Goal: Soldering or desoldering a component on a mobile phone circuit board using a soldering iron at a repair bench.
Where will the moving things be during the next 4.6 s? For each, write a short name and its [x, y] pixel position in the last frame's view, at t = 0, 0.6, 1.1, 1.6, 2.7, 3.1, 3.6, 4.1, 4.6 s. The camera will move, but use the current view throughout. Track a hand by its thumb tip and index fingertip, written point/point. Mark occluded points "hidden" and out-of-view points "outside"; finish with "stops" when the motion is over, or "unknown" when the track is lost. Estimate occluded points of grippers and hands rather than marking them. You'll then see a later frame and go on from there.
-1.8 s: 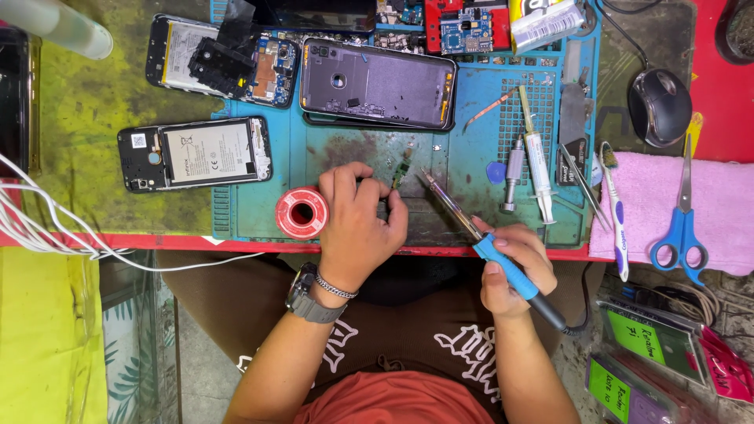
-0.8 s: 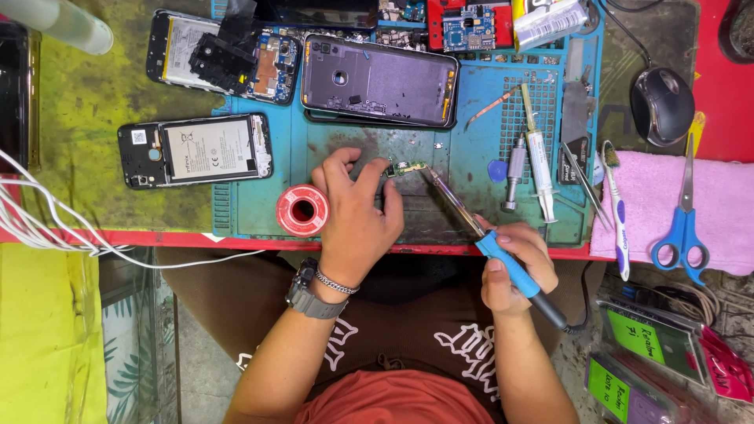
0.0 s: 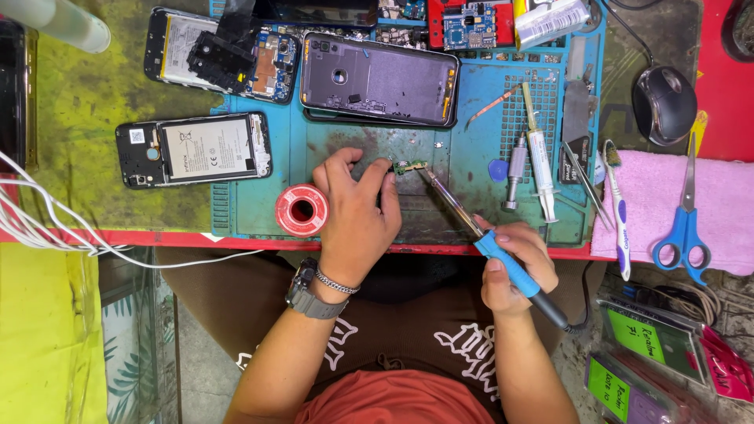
blue-handled soldering iron: [489, 246] [486, 247] [487, 247] [489, 244] [492, 246] [482, 245] [481, 245] [478, 249] [470, 250]
metal tweezers: [588, 185] [588, 185] [588, 185] [588, 185] hidden hidden [364, 192] [365, 181] [372, 180]
left hand: [387, 177]/[386, 166] [386, 174]/[386, 165] [386, 173]/[386, 165] [395, 189]/[396, 175] [426, 207]/[431, 214] [385, 242]/[395, 234] [388, 178]/[386, 174] stops
right hand: [489, 260]/[493, 242] [488, 259]/[493, 241] [489, 259]/[493, 240] [490, 257]/[495, 239] [496, 262]/[498, 240] [483, 258]/[487, 242] [482, 257]/[486, 241] [479, 261]/[482, 246] [473, 262]/[475, 245]

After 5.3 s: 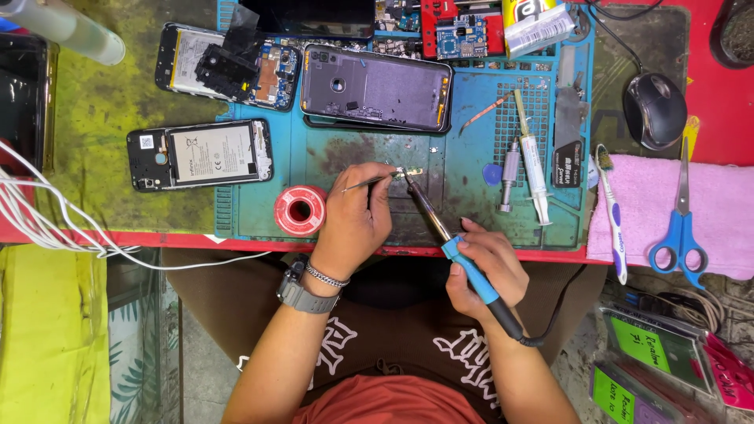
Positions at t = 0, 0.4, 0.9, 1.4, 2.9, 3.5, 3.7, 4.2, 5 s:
blue-handled soldering iron: [455, 250] [440, 257] [440, 257] [446, 254] [441, 255] [423, 262] [420, 262] [437, 262] [435, 260]
right hand: [455, 259]/[458, 246] [436, 269]/[441, 254] [437, 269]/[441, 254] [446, 267]/[454, 251] [444, 270]/[450, 250] [416, 276]/[423, 259] [413, 276]/[419, 260] [432, 277]/[439, 259] [431, 271]/[440, 256]

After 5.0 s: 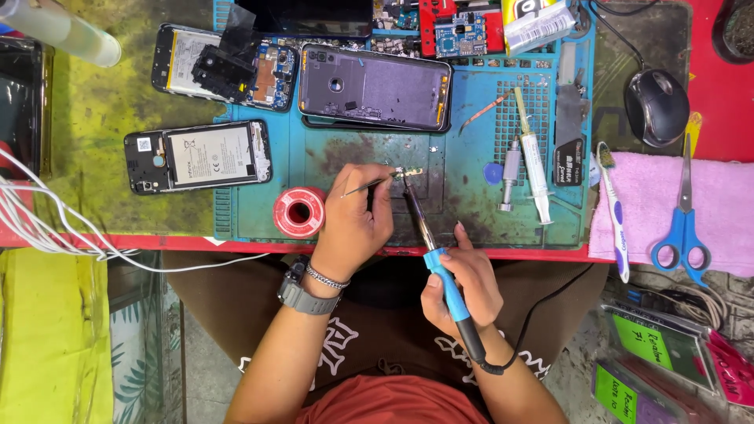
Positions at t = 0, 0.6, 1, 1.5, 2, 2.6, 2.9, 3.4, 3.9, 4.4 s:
blue-handled soldering iron: [436, 260] [430, 262] [426, 261] [440, 264] [440, 259] [446, 261] [442, 261] [444, 260] [494, 240] [505, 223]
metal tweezers: [369, 185] [365, 183] [366, 184] [366, 184] [363, 183] [358, 176] [357, 175] [358, 176] [354, 180] [391, 277]
left hand: [383, 178]/[389, 177] [383, 178]/[388, 175] [383, 177]/[389, 176] [383, 177]/[389, 176] [383, 177]/[389, 176] [380, 172]/[384, 170] [381, 171]/[380, 169] [381, 172]/[382, 169] [382, 174]/[380, 169] [413, 233]/[425, 232]
right hand: [432, 272]/[440, 256] [428, 275]/[434, 259] [423, 274]/[431, 258] [436, 278]/[445, 261] [439, 273]/[448, 256] [447, 273]/[454, 258] [445, 274]/[451, 257] [446, 274]/[452, 258] [489, 254]/[501, 236] [514, 237]/[523, 221]

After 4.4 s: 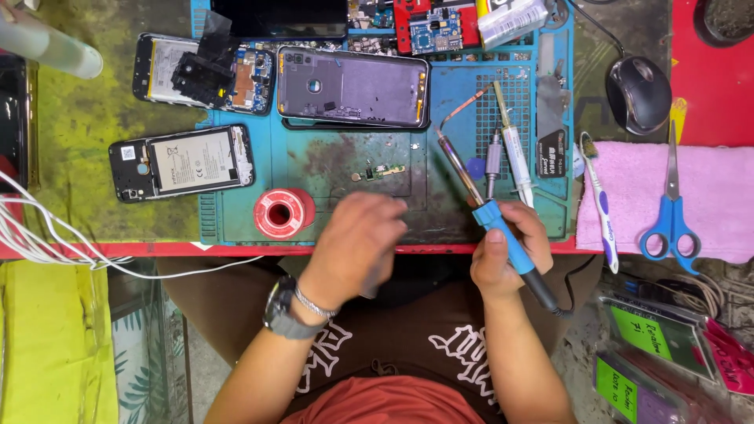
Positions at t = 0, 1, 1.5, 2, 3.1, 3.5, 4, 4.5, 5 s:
blue-handled soldering iron: [489, 216] [504, 208] stops
metal tweezers: [375, 273] [420, 211] stops
left hand: [395, 228]/[405, 227] [365, 182]/[367, 169] stops
right hand: [498, 229]/[507, 213] [511, 220]/[519, 201] stops

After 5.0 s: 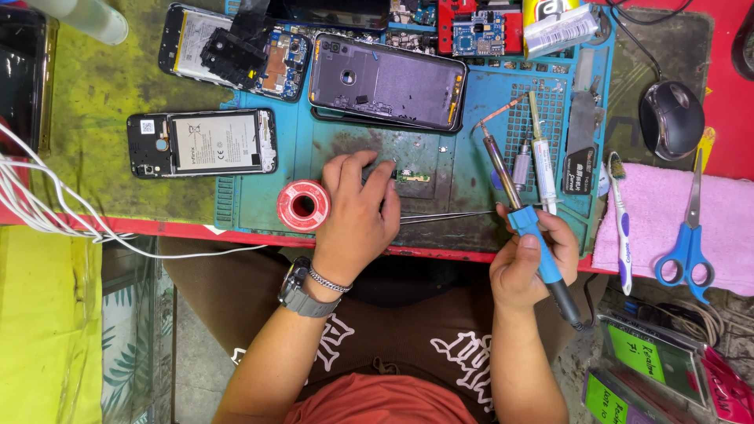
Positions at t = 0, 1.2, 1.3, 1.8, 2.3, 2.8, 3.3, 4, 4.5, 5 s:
left hand: [386, 183]/[392, 164] [396, 186]/[395, 181] stops

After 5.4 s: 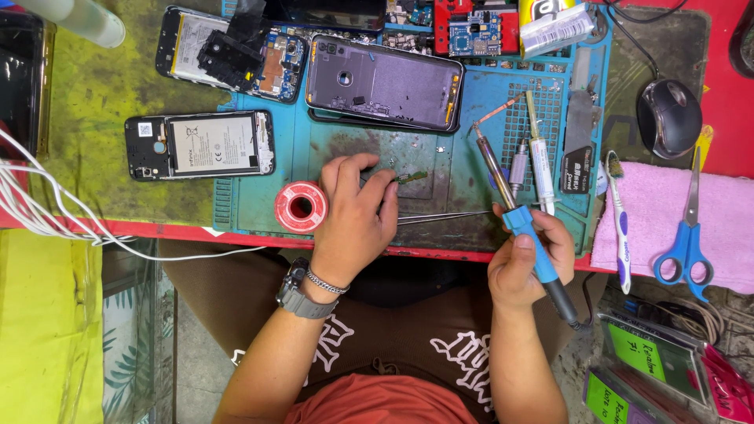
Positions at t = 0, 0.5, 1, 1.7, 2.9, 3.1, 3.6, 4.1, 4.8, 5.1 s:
left hand: [390, 184]/[391, 176] [394, 198]/[396, 192] [393, 193]/[395, 187] [390, 183]/[392, 175] [395, 194]/[395, 190] stops

